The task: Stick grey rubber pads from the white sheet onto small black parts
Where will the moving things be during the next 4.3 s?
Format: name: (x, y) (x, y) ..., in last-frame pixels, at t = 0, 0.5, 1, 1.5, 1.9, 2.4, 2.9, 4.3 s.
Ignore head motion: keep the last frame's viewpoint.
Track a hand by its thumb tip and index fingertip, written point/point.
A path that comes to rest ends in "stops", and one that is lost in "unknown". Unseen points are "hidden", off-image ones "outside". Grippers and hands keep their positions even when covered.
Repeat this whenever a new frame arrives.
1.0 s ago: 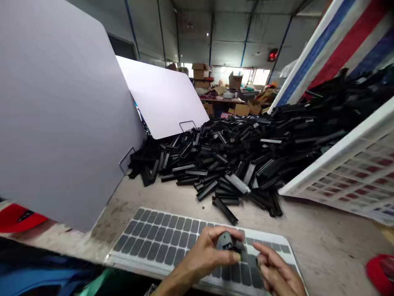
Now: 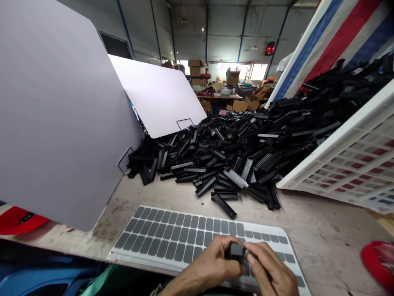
black plastic part: (235, 252) (235, 252) (209, 230) (212, 222) (212, 221) (163, 282) hidden hidden
black plastic part: (224, 206) (224, 206) (224, 206) (224, 206) (224, 206) (224, 206) (224, 206) (213, 200)
grey rubber pad: (240, 230) (240, 230) (240, 230) (240, 230) (240, 230) (240, 230) (241, 230) (257, 235)
left hand: (243, 275)/(243, 262) (245, 274)/(241, 266) (242, 246)/(238, 264) (241, 247)/(242, 241) (242, 249)/(244, 240) (161, 294)/(174, 289) outside (217, 197)/(216, 187)

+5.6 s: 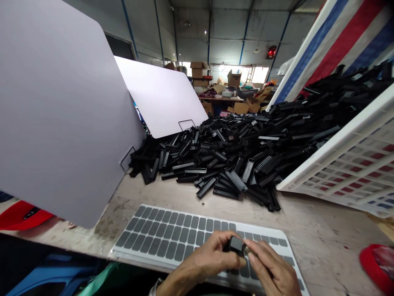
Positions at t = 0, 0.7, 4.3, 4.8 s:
black plastic part: (234, 246) (205, 224) hidden hidden
black plastic part: (206, 187) (206, 187) (237, 254) (235, 254)
left hand: (245, 266)/(244, 255) (234, 236)/(232, 252) (249, 277)/(244, 269) (249, 277)/(247, 268)
right hand: (251, 257)/(242, 243) (262, 262)/(250, 248) unknown

